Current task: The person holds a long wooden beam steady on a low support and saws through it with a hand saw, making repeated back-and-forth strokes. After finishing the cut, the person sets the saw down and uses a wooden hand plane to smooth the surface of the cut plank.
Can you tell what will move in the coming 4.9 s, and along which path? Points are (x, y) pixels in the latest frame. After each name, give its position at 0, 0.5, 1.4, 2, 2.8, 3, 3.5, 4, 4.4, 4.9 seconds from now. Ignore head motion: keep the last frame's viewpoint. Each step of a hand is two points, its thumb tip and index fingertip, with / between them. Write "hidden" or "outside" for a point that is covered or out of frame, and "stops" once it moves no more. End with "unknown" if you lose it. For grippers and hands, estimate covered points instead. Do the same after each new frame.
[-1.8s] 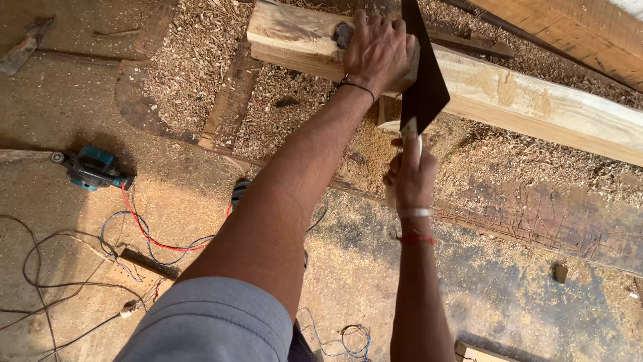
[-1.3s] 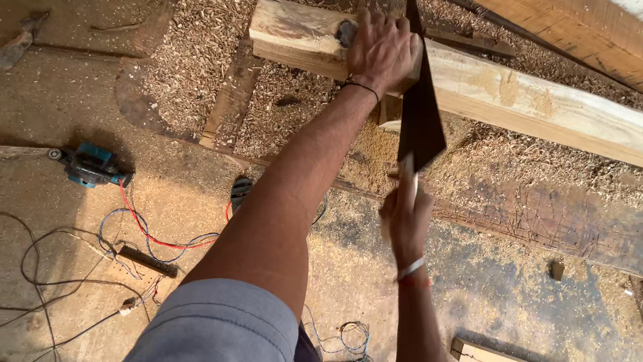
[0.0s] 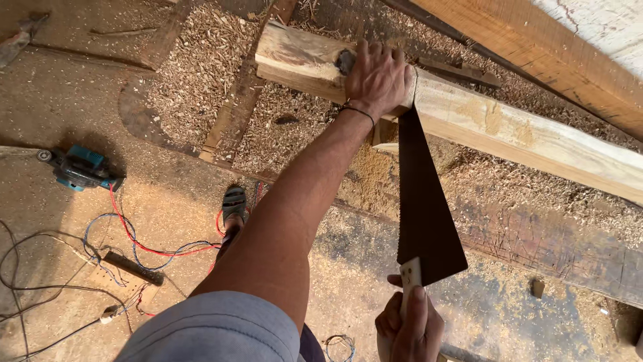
hand saw with white handle: (427, 216) (416, 209) (418, 108) (417, 105) (386, 201) (400, 185) (381, 213) (418, 105) (414, 205) (409, 212)
left hand: (410, 67)/(393, 50) (411, 65)/(397, 37) (405, 62)/(389, 50) (403, 60)/(393, 41) (407, 57)/(399, 22) (407, 63)/(398, 36) (407, 66)/(396, 36) (404, 60)/(391, 48) (409, 65)/(400, 29) (405, 64)/(393, 43)
right hand: (419, 279)/(389, 274) (407, 262)/(378, 260) (406, 167)/(385, 178) (401, 165)/(381, 167) (368, 245)/(352, 242) (386, 234)/(368, 230) (359, 264)/(346, 258) (409, 163)/(386, 170) (400, 261)/(376, 260) (399, 272)/(372, 266)

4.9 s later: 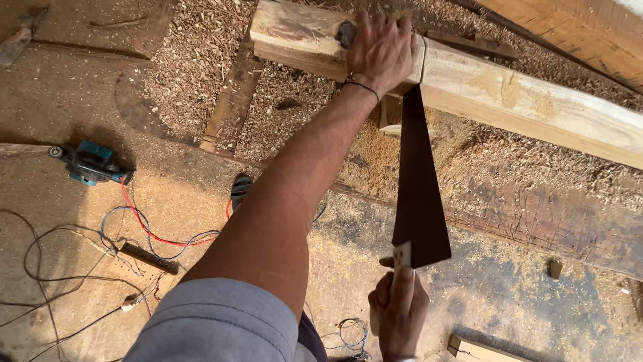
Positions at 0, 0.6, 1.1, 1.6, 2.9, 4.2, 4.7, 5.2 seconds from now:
hand saw with white handle: (419, 196) (409, 205) (403, 200) (403, 172) (387, 193) (356, 201) (411, 196) (429, 168)
short pale wooden offcut with dark knot: (332, 43) (332, 45) (329, 47) (328, 46) (320, 62) (305, 66) (305, 76) (317, 87)
left hand: (412, 39)/(399, 17) (414, 38)/(401, 9) (413, 37)/(404, 6) (409, 40)/(391, 33) (394, 39)/(382, 41) (384, 48)/(364, 32) (372, 67)/(356, 63) (362, 114)/(362, 72)
right hand: (409, 257)/(382, 253) (395, 261)/(371, 260) (391, 255)/(368, 254) (390, 219)/(368, 217) (375, 243)/(361, 240) (338, 255)/(331, 257) (392, 269)/(376, 261) (387, 244)/(368, 233)

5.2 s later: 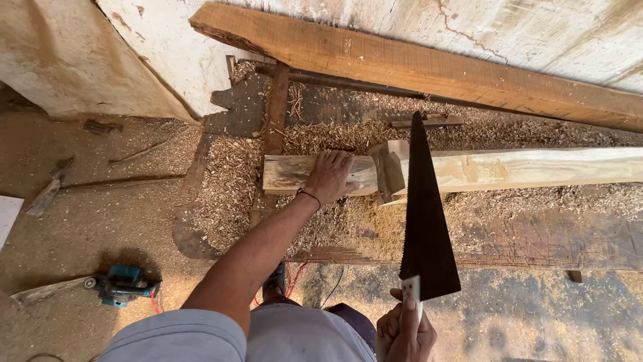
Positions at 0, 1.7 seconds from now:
short pale wooden offcut with dark knot: (316, 175) (244, 105)
left hand: (359, 188)/(349, 155) (245, 129)/(212, 106)
right hand: (414, 300)/(394, 292) (303, 139)/(297, 151)

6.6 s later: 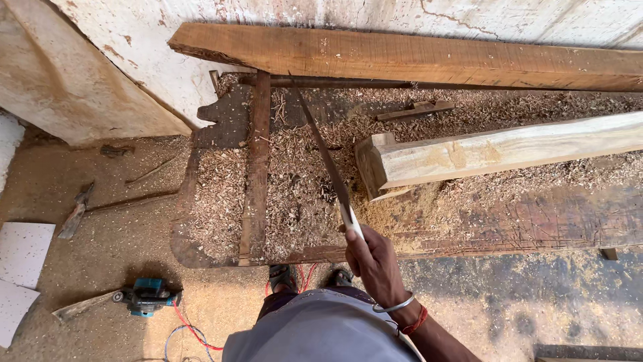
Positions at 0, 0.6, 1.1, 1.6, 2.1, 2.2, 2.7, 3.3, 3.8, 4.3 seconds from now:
hand saw with white handle: (334, 173) (310, 173) (284, 142) (285, 149) stops
long pale wooden beam: (517, 147) (517, 147) (517, 147) (554, 121) (555, 129) (555, 129) (536, 141) (529, 151) (525, 153) (505, 172)
small wooden support block: (372, 167) (372, 167) (372, 167) (372, 167) (372, 167) (372, 167) (387, 174) (388, 185) (376, 172) (375, 184)
left hand: (67, 167)/(35, 147) (293, 202)/(291, 192) (311, 174)/(312, 164) (394, 198)/(384, 158) (381, 182)/(373, 159) (383, 184)/(374, 163) (400, 178)/(397, 163) (389, 177)/(394, 148) (377, 171)/(378, 145) (376, 190)/(377, 160)
right hand: (355, 233)/(342, 239) (353, 256)/(353, 245) (381, 233)/(382, 229) (395, 237)/(397, 234) (403, 195)/(413, 196) (391, 200)/(405, 200) (402, 217)/(417, 216) (416, 217)/(393, 224) (400, 205)/(383, 213) (402, 225)/(383, 230)

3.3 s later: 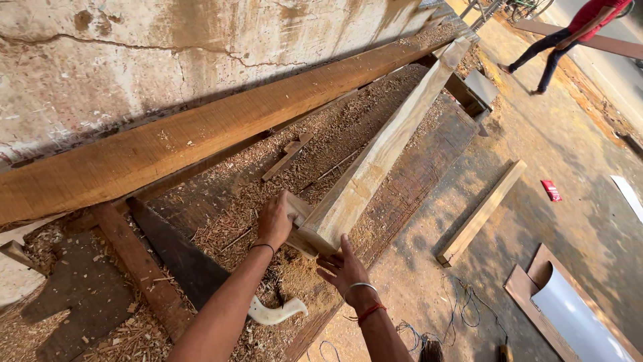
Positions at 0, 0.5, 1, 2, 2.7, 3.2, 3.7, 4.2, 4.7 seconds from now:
long pale wooden beam: (387, 146) (388, 149) (386, 169) (402, 184) stops
small wooden support block: (298, 223) (287, 221) (298, 234) (325, 262) stops
narrow wooden hand plane: (287, 156) (287, 156) (287, 156) (289, 153) (371, 228) (353, 236) (346, 241) stops
left hand: (295, 216)/(283, 189) (284, 219)/(269, 195) (295, 236)/(279, 210) (271, 176)/(266, 166) (386, 284)/(374, 281) (332, 240)/(318, 205) (324, 234)/(314, 212) (313, 236)/(309, 216) (309, 236)/(305, 218)
right hand: (345, 238)/(326, 254) (327, 238)/(312, 250) (340, 253)/(325, 266) (379, 306)/(352, 313) (372, 294)/(378, 264) (371, 268)/(375, 255) (367, 268)/(369, 255) (372, 274)/(376, 262) (372, 272)/(375, 262)

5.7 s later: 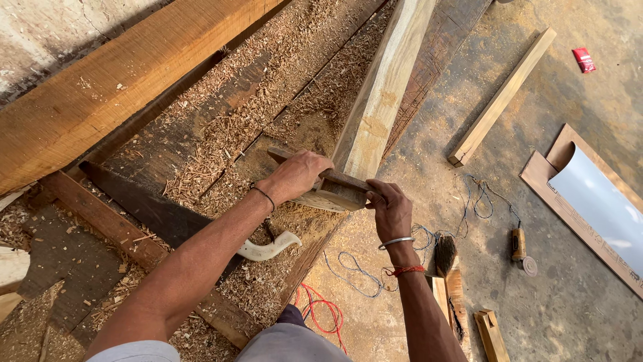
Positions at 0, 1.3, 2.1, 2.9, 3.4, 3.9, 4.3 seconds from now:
narrow wooden hand plane: (327, 176) (327, 178) (323, 179) (322, 181) (322, 179) (330, 159) (331, 160)
left hand: (322, 171)/(325, 176) (317, 184)/(320, 176) (314, 185)/(315, 178) (316, 188)/(321, 178) (314, 191)/(317, 171) (325, 157)/(322, 156) (323, 165)/(324, 158)

